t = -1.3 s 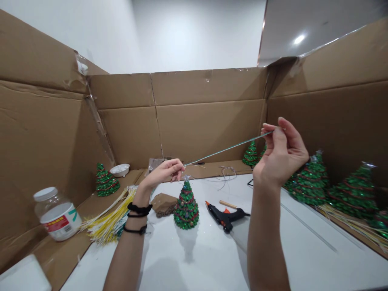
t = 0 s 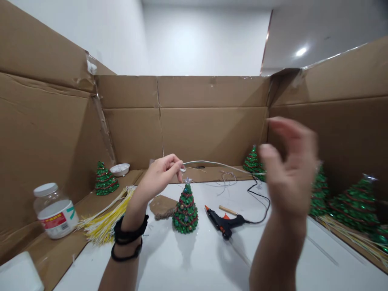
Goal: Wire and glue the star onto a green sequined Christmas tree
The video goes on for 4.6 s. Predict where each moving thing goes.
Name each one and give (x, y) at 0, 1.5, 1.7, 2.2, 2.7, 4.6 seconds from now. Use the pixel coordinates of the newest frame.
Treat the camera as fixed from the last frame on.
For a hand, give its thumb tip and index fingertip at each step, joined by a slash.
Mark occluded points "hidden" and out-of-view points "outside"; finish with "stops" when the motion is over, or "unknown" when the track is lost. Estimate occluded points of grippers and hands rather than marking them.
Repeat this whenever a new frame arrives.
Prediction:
green sequined Christmas tree: (186, 211) (186, 211) (186, 211) (186, 211) (186, 211) (173, 213)
thin green wire: (221, 164) (227, 203) (211, 199) (220, 200) (188, 171) (249, 229)
left hand: (184, 161)/(182, 169) (189, 163)/(188, 174) (189, 160)/(189, 170) (190, 161)/(185, 171) (189, 173)/(181, 183) (189, 210)/(194, 202)
right hand: (264, 145)/(272, 118) (190, 161)/(192, 168) (189, 157)/(193, 166) (192, 159)/(194, 166) (189, 169)/(191, 175) (195, 209)/(194, 211)

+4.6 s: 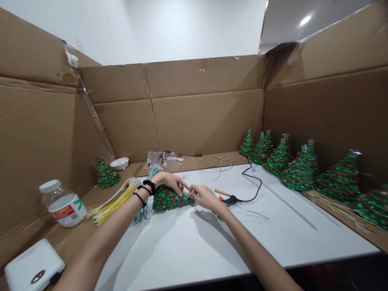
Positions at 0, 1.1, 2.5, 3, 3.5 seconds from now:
thin green wire: (239, 208) (215, 214) (250, 223) (248, 214) (248, 212)
left hand: (185, 196)/(190, 189) (186, 188)/(185, 194) (168, 180)/(168, 185) unknown
right hand: (191, 195)/(190, 197) (186, 190)/(190, 194) (199, 199)/(197, 199) (199, 199)/(196, 198) (197, 195)/(196, 200)

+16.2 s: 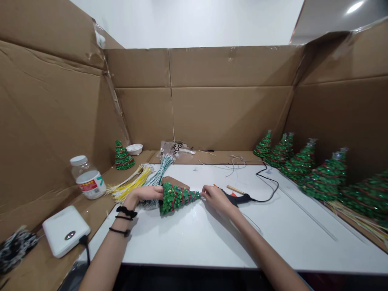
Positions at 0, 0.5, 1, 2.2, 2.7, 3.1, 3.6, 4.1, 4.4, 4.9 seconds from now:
green sequined Christmas tree: (177, 198) (176, 196) (180, 195) (191, 200) (189, 200) (191, 199) (186, 195) (181, 193) stops
thin green wire: (245, 217) (242, 216) hidden (212, 191) (203, 191) (172, 191) (167, 185) hidden hidden hidden
left hand: (166, 199)/(169, 201) (163, 196)/(172, 182) (168, 193)/(176, 181) (182, 194)/(187, 188) (171, 194)/(174, 200) (177, 205)/(180, 205) (174, 196)/(178, 197) (173, 193)/(172, 190) (173, 189)/(168, 191) (172, 194)/(173, 195)
right hand: (203, 193)/(203, 198) (201, 194)/(200, 198) (210, 196)/(206, 200) (211, 190)/(214, 192) (210, 190)/(212, 192) (210, 190)/(211, 193) (209, 189)/(207, 194) (198, 199)/(195, 193) stops

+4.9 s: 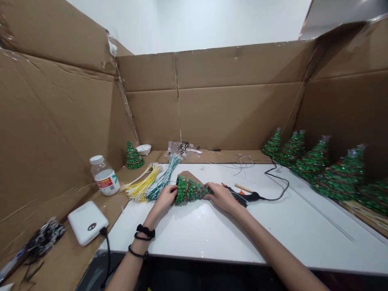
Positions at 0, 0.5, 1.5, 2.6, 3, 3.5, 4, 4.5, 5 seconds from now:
right hand: (207, 195)/(204, 190) (206, 194)/(203, 190) (218, 188)/(215, 191) (222, 188)/(220, 192) (215, 189)/(214, 194) (216, 187)/(215, 194) (216, 186)/(216, 190) (213, 185)/(216, 192) (210, 184)/(211, 192)

